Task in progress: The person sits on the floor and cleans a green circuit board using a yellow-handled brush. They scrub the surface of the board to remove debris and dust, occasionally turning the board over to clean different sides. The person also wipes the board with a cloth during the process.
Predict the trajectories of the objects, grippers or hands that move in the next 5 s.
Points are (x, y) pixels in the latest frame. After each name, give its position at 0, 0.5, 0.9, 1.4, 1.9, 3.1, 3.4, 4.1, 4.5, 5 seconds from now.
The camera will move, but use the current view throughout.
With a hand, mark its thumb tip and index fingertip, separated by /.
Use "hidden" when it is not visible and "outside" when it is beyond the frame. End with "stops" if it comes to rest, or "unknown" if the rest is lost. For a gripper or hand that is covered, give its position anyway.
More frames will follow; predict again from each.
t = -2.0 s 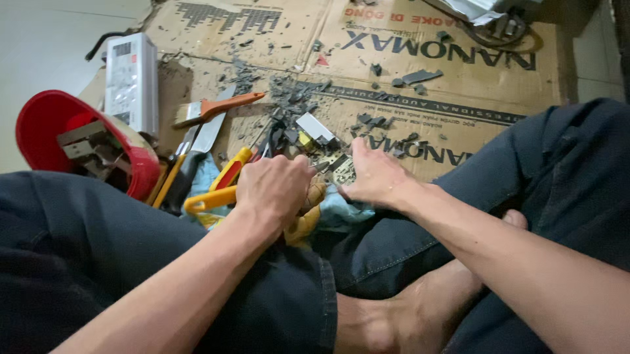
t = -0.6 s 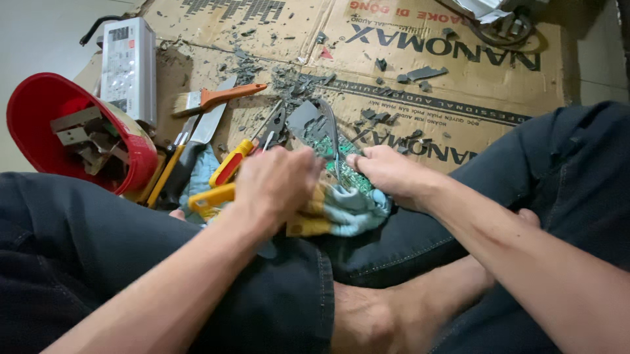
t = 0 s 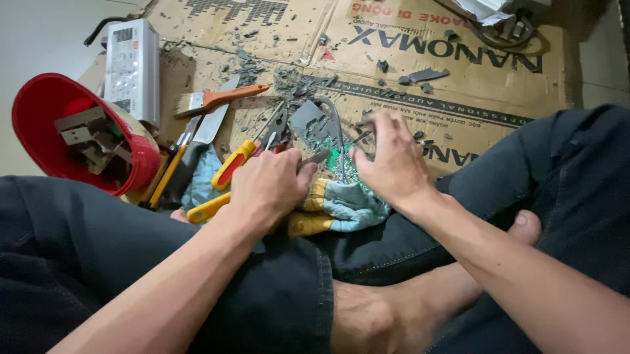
left hand: (313, 167)/(297, 174) (305, 183)/(296, 178) (299, 161)/(293, 175) (308, 155)/(297, 176) (311, 162)/(293, 179) (321, 165)/(303, 185) (314, 157)/(297, 177) (324, 165)/(303, 189) (316, 157)/(295, 180) (316, 155)/(297, 178)
right hand: (357, 146)/(364, 124) (409, 69)/(409, 87) (344, 160)/(360, 158) (336, 161)/(358, 160) (338, 165)/(356, 166) (338, 167)/(354, 168) (336, 167)/(353, 167) stops

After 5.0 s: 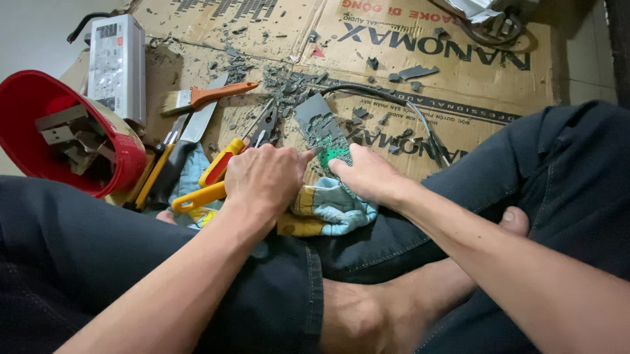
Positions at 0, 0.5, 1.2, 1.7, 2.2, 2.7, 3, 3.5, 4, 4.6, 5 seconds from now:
yellow-handled knife: (214, 193) (204, 214) (223, 200) (229, 205) (225, 202) (227, 181) (218, 145) (221, 187) (228, 199) (239, 207) (228, 203)
left hand: (308, 154)/(289, 177) (312, 155)/(302, 180) (311, 156)/(301, 169) (308, 168)/(305, 173) (315, 158)/(303, 172) (302, 159)/(305, 164) (298, 146)/(297, 152) (314, 154)/(301, 169) (312, 167)/(304, 174) (323, 166)/(315, 177) (311, 168)/(308, 175)

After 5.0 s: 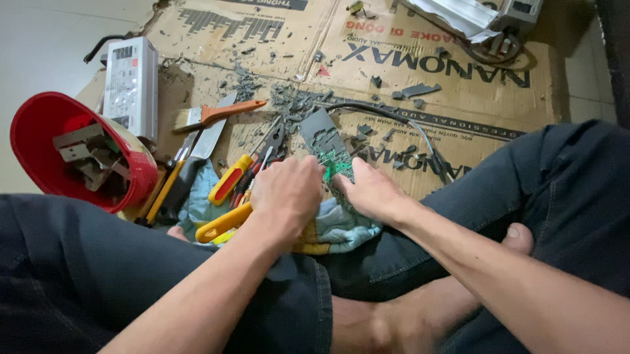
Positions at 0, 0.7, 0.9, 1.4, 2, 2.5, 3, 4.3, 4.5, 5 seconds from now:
yellow-handled knife: (236, 217) (234, 216) (238, 223) (229, 222) (242, 228) (243, 215) (262, 227) (250, 213) (255, 226) (245, 192)
left hand: (317, 183)/(314, 190) (321, 189)/(314, 198) (331, 187)/(322, 197) (317, 178)/(310, 190) (320, 186)/(317, 192) (327, 174)/(318, 183) (330, 175)/(325, 184) (317, 182)/(318, 180) (332, 175)/(321, 185) (320, 179)/(314, 180)
right hand: (334, 177)/(349, 181) (334, 186)/(344, 186) (346, 169)/(349, 171) (362, 163)/(356, 164) (348, 182)/(340, 176) (337, 183)/(335, 174) (349, 186)/(338, 185) (337, 195)/(334, 196) (351, 185)/(347, 189) (338, 188)/(337, 193)

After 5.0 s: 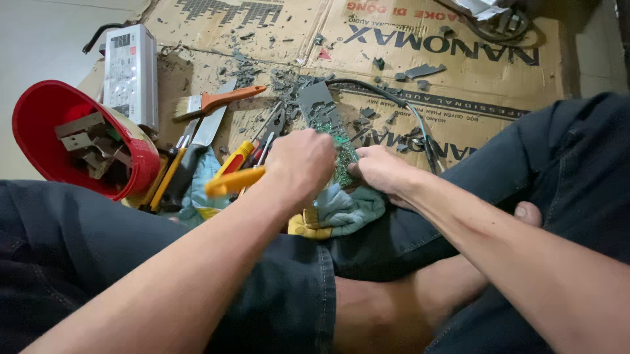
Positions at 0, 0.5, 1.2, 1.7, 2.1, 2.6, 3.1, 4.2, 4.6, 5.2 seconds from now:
yellow-handled knife: (248, 177) (257, 186) (258, 203) (258, 215) (245, 216) (228, 218) (249, 199) (243, 197) (241, 205) hidden
left hand: (323, 163)/(317, 165) (325, 166)/(320, 165) (339, 159)/(330, 163) (333, 155)/(323, 163) (333, 155)/(323, 166) (315, 157)/(311, 149) (326, 164)/(318, 169) (314, 169)/(314, 167) (326, 157)/(314, 168) (331, 156)/(321, 164)
right hand: (341, 172)/(340, 177) (340, 175)/(336, 176) (345, 183)/(340, 179) (356, 173)/(345, 172) (328, 164)/(344, 160) (347, 155)/(348, 158) (358, 150)/(353, 154) (352, 154)/(348, 159) (350, 153)/(349, 152) (353, 153)/(349, 153)

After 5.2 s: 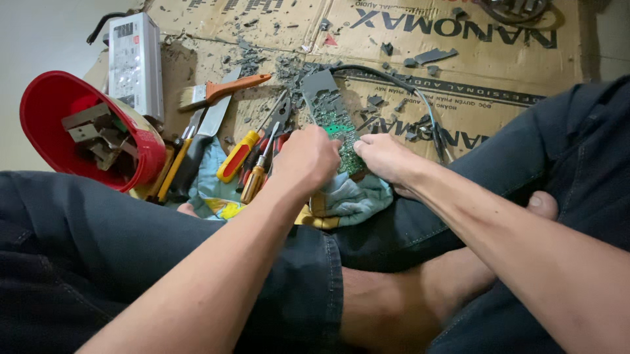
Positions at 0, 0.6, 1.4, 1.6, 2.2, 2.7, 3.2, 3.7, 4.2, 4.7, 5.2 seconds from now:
green circuit board with grey coating and cable: (334, 122) (333, 122) (331, 122) (330, 120) (335, 118) (333, 119) (333, 116) (332, 116) (333, 121) (348, 115) (349, 133)
yellow-handled knife: hidden hidden (239, 204) (254, 194) (255, 196) (256, 186) (257, 176) (262, 179) (220, 180) (228, 194) (229, 192)
left hand: (337, 145)/(326, 154) (343, 144)/(330, 155) (335, 149)/(324, 157) (332, 153)/(325, 157) (337, 145)/(331, 151) (348, 146)/(327, 151) (327, 150)/(327, 151) (326, 147)/(327, 147) (308, 146)/(302, 151) (313, 140)/(307, 148) (308, 140)/(301, 152)
right hand: (359, 142)/(355, 143) (360, 142)/(356, 144) (356, 145)/(352, 152) (356, 145)/(350, 153) (353, 151)/(347, 157) (354, 149)/(349, 160) (358, 149)/(356, 163) (359, 145)/(354, 159) (338, 139)/(354, 158) (352, 137)/(380, 113) (356, 164)/(376, 133)

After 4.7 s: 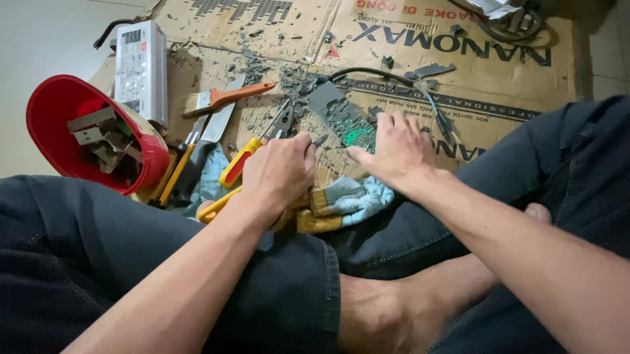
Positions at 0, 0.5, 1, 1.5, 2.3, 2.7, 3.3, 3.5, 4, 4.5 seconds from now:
green circuit board with grey coating and cable: (349, 125) (350, 143) (346, 142) stops
yellow-handled knife: (229, 200) (231, 198) (236, 199) (233, 195) (231, 194) (229, 194) (221, 169) (228, 181) (234, 185) (250, 182)
left hand: (315, 149)/(308, 156) (310, 149)/(303, 160) (320, 147)/(311, 159) (314, 144)/(303, 156) (308, 140)/(298, 152) (316, 148)/(304, 160) (301, 143)/(296, 148) (312, 148)/(303, 155) (322, 148)/(309, 157) (335, 149)/(324, 162)
right hand: (352, 147)/(380, 125) (356, 173)/(376, 143) (352, 175)/(373, 146) (356, 176)/(374, 145) (357, 176)/(372, 145) (355, 176)/(371, 146) (356, 174)/(372, 144) (351, 175)/(371, 144) (350, 176)/(367, 145) (345, 177)/(356, 142)

